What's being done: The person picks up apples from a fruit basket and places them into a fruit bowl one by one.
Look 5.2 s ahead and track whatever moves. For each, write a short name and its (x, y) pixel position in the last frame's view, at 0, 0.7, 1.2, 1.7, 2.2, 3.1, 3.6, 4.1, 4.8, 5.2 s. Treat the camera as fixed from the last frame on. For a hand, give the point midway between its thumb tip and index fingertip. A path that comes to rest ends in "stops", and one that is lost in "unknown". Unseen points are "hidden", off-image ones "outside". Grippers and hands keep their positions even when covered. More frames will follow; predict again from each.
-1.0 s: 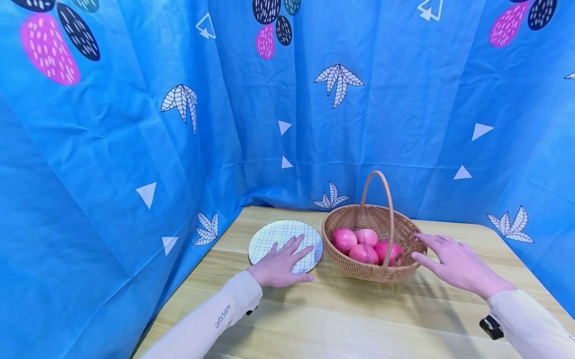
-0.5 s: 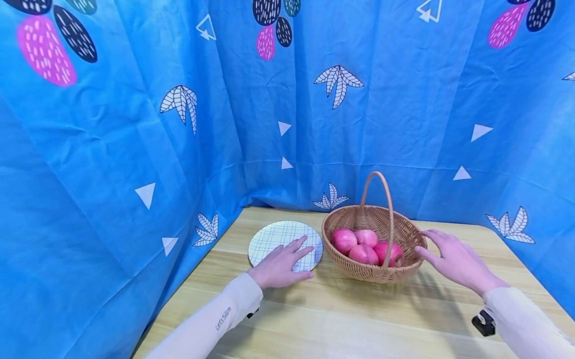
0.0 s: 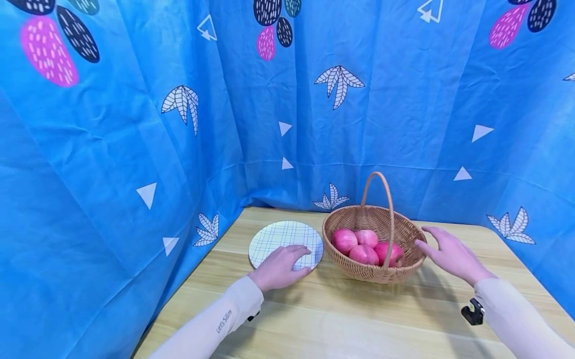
left hand: (307, 261) (305, 266) (304, 267) (305, 266) (309, 266) (318, 258) (332, 239) (339, 226) (347, 218) (353, 222)
right hand: (416, 234) (407, 231) (407, 232) (406, 234) stops

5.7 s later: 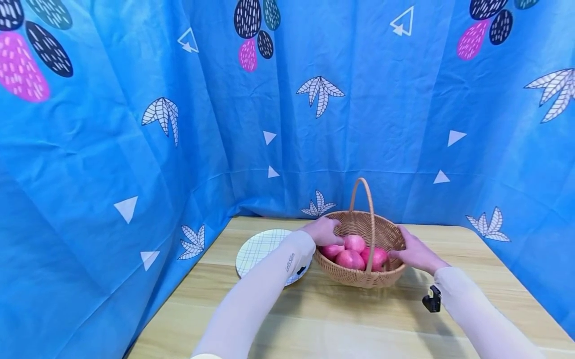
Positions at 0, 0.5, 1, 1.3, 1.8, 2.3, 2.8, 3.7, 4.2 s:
red apple: (332, 249) (332, 249) (333, 250) (334, 250) (335, 250) (335, 248) (334, 243) (338, 233) (333, 229)
left hand: (339, 234) (339, 239) (337, 242) (336, 248) (337, 248) (338, 245) (337, 240) (341, 232) (336, 227)

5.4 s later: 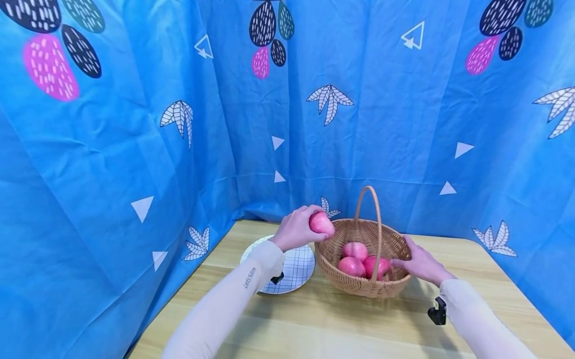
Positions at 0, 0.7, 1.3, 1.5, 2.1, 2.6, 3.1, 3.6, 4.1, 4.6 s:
red apple: (321, 224) (297, 224) (280, 227) (277, 229) (272, 237) (268, 244) (266, 244) (264, 246) (268, 242) (268, 243)
left hand: (323, 224) (297, 224) (280, 226) (276, 228) (270, 235) (265, 242) (263, 243) (258, 247) (263, 243) (262, 241)

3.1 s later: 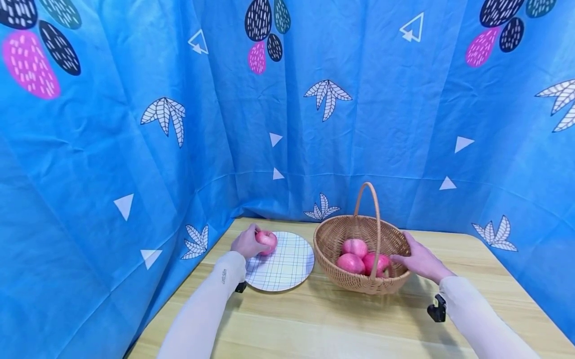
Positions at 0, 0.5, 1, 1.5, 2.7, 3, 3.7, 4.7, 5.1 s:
left hand: (261, 241) (257, 245) (261, 241) (261, 239) (283, 231) (299, 231) (329, 243) (341, 256) (343, 259)

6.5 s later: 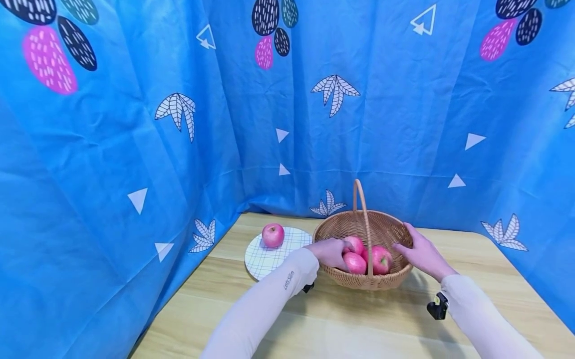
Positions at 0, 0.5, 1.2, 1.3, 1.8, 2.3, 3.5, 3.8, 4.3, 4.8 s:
red apple: (354, 263) (354, 263) (354, 258) (354, 257) (355, 252) (349, 244) (317, 222) (309, 217) (297, 215) (293, 222)
left hand: (353, 265) (353, 265) (354, 260) (354, 257) (354, 252) (347, 243) (317, 220) (308, 216) (296, 214) (292, 220)

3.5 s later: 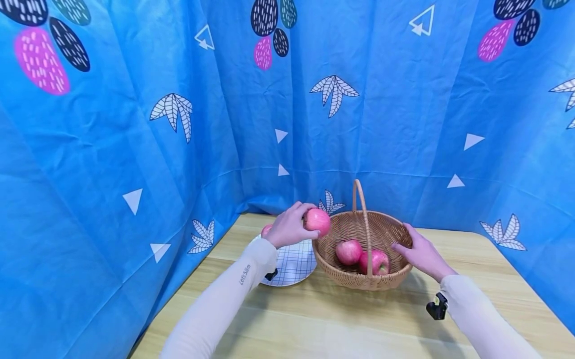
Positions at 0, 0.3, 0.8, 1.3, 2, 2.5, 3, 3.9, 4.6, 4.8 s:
red apple: (316, 222) (308, 218) (296, 216) (292, 222) (298, 230) (296, 239) stops
left hand: (316, 221) (307, 216) (295, 214) (291, 221) (296, 230) (296, 241) (296, 238) stops

